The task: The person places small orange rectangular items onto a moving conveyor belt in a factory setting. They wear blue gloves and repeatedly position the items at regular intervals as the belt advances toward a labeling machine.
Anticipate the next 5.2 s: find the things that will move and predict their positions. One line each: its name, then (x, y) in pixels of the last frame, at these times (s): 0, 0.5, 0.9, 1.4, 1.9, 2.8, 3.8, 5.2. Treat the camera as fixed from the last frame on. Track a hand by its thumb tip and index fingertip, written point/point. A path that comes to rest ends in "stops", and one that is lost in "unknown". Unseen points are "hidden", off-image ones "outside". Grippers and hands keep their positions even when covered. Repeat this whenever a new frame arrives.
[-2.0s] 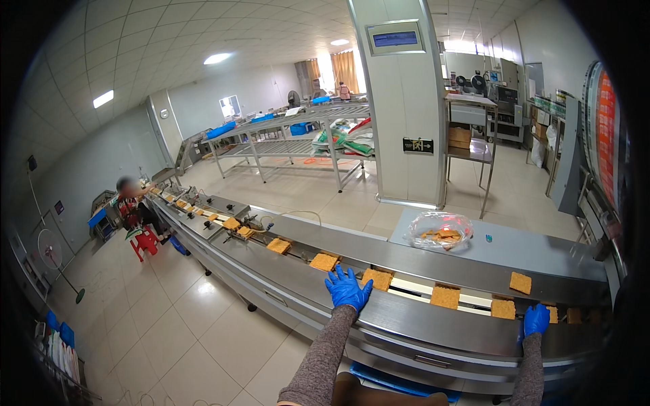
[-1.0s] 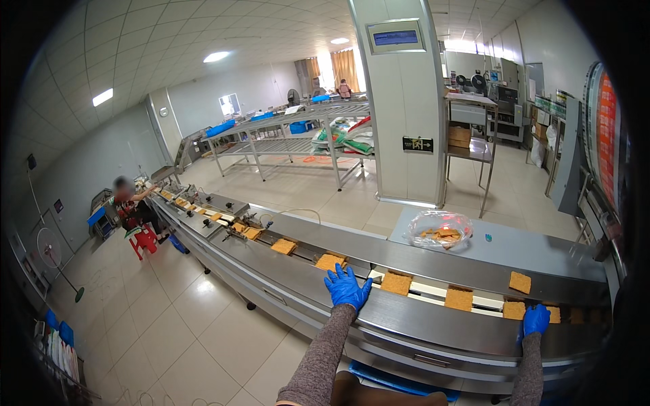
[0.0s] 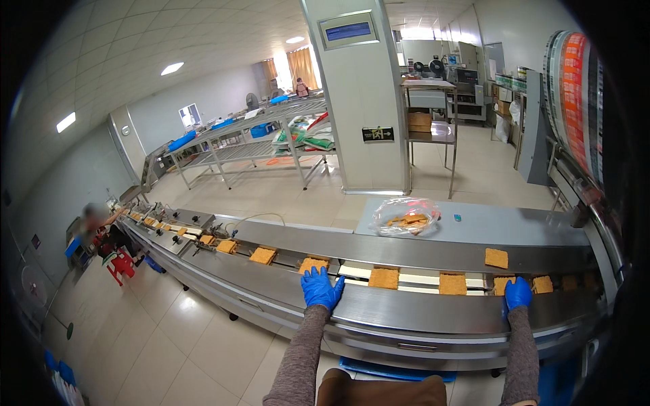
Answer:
right hand: (512, 282)/(517, 283) (511, 280)/(515, 281) (513, 282)/(519, 282) (510, 280)/(514, 284) (513, 280)/(522, 275) (513, 279)/(519, 277) (509, 281)/(513, 283) (490, 285)/(491, 288)

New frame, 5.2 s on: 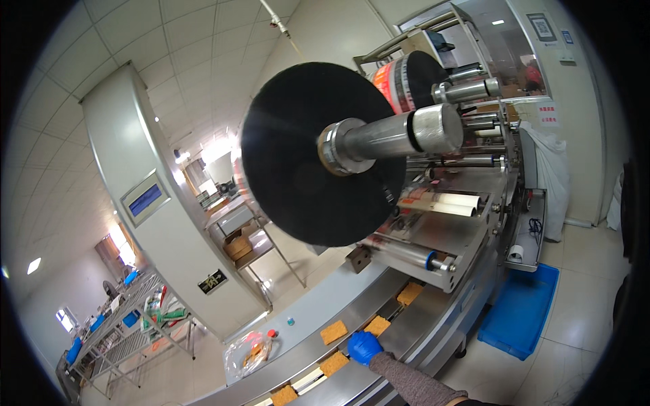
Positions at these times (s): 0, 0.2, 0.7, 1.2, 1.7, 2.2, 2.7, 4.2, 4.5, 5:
orange rectangular cracker: (333, 332) (333, 332) (333, 332) (333, 331) (290, 394) hidden hidden hidden hidden hidden
right hand: (354, 346)/(358, 347) (355, 344)/(359, 346) (353, 343)/(359, 324) (323, 346)/(327, 323) outside/(290, 394) (369, 339)/(378, 322) (359, 328)/(373, 306) (363, 336)/(370, 335) (371, 325)/(375, 313) (367, 328)/(371, 321)

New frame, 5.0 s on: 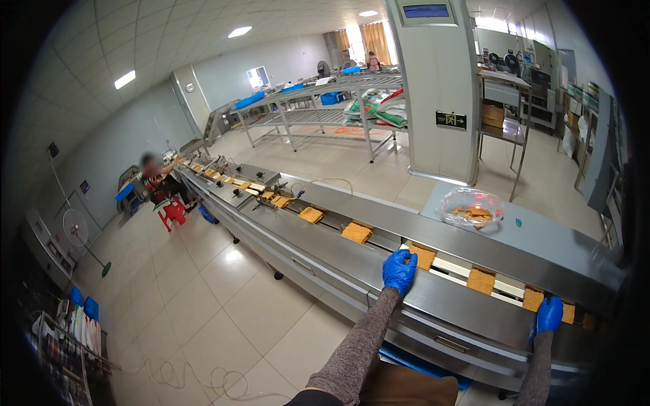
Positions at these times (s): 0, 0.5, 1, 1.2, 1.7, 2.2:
left hand: (416, 256)/(409, 254) (418, 258)/(411, 258) (420, 259)/(396, 242) (413, 261)/(395, 246) (380, 248)/(354, 229) (414, 256)/(389, 235)
right hand: (547, 300)/(552, 299) (551, 300)/(559, 298) (545, 303)/(549, 308) (548, 301)/(555, 303) (545, 302)/(544, 309) (538, 296)/(539, 300)

